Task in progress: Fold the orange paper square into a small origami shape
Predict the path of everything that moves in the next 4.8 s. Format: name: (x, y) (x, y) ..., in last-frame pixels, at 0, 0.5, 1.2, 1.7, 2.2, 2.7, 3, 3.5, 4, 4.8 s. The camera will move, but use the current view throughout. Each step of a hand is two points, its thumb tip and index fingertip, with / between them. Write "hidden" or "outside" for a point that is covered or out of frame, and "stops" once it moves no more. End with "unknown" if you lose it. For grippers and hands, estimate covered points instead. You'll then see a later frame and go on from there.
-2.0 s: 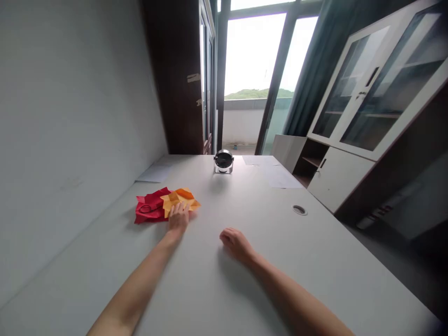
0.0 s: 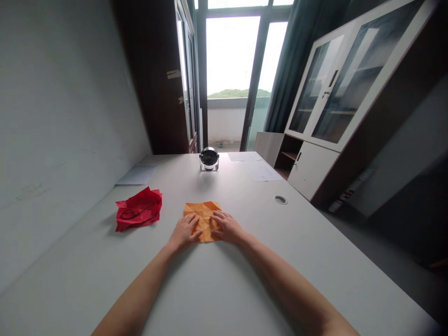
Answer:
left hand: (201, 232)/(200, 218) (193, 219)/(196, 217) (193, 213)/(192, 213) (200, 223)/(203, 214) (207, 233)/(207, 218) (203, 227)/(200, 214) (201, 225)/(201, 216) (200, 225)/(201, 217) (200, 226)/(204, 217) (204, 230)/(208, 220)
right hand: (214, 233)/(210, 218) (220, 219)/(218, 218) (222, 211)/(223, 214) (224, 215)/(222, 208) (212, 225)/(209, 216) (219, 219)/(220, 209) (222, 216)/(221, 207) (216, 221)/(210, 216) (210, 233)/(207, 217) (216, 222)/(214, 212)

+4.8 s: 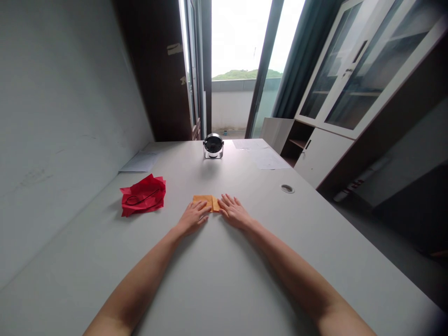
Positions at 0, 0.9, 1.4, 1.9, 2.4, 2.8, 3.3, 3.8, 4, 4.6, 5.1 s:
orange paper square: (209, 203) (209, 207) (209, 204) (209, 203) (211, 208) (212, 206) (212, 209) (209, 217) (207, 223) (212, 219) (211, 217)
left hand: (208, 217)/(212, 208) (201, 211)/(199, 197) (199, 207)/(205, 199) (200, 203)/(199, 191) (200, 205)/(204, 198) (204, 205)/(208, 198) (206, 208)/(212, 207) (211, 212)/(215, 214) (210, 210)/(211, 217) (207, 208)/(208, 213) (205, 204)/(206, 212)
right hand: (220, 210)/(218, 200) (220, 212)/(219, 209) (219, 211)/(219, 197) (218, 208)/(217, 210) (220, 211)/(215, 212) (218, 208)/(219, 211) (219, 207)/(224, 212) (217, 211)/(219, 215) (214, 215)/(216, 219) (224, 199)/(226, 207) (227, 197)/(228, 204)

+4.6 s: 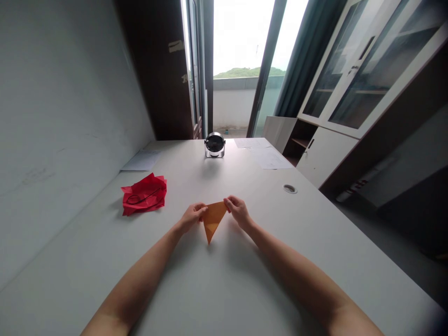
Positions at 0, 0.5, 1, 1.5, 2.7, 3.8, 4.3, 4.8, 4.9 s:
orange paper square: (213, 219) (212, 217) (211, 211) (213, 200) (213, 199) (219, 203) (222, 201) (215, 203) (215, 202)
left hand: (208, 207)/(209, 213) (207, 204)/(207, 212) (207, 201)/(208, 204) (205, 193)/(206, 193) (205, 195)/(206, 195) (210, 198)/(211, 198) (222, 210)/(220, 193) (211, 202)/(213, 194) (211, 202)/(212, 195)
right hand: (225, 199)/(227, 207) (228, 197)/(229, 204) (225, 198)/(225, 203) (219, 195)/(217, 197) (219, 201)/(217, 204) (217, 201)/(214, 201) (221, 203)/(220, 203) (224, 202)/(219, 196) (224, 201)/(220, 196)

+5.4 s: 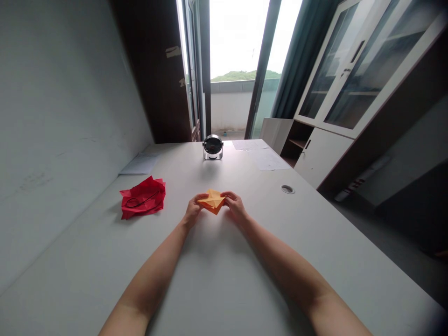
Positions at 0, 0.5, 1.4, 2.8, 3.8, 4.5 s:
orange paper square: (212, 202) (217, 201) (212, 202) (214, 211) stops
left hand: (209, 203)/(208, 195) (210, 205)/(212, 197) (205, 197)/(208, 197) (211, 201)/(214, 204) (207, 197)/(207, 204) (211, 203)/(213, 204)
right hand: (224, 199)/(222, 196) (227, 199)/(224, 195) (221, 201)/(222, 198) (217, 201)/(219, 206) (220, 198)/(224, 205) (223, 197)/(226, 203)

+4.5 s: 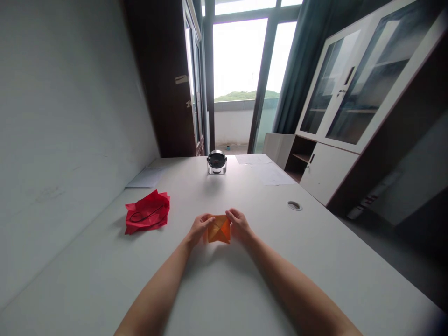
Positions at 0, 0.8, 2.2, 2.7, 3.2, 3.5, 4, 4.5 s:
right hand: (227, 213)/(230, 220) (226, 213)/(227, 218) (220, 219)/(220, 223) (219, 222)/(217, 225) stops

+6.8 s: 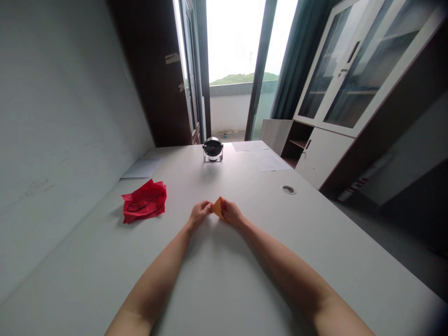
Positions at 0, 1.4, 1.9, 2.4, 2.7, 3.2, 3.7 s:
left hand: (212, 205)/(214, 207) (212, 207)/(213, 206) (218, 211)/(211, 212) (211, 206)/(213, 201) (208, 206)/(211, 199) (211, 205)/(211, 201) (210, 203)/(209, 202)

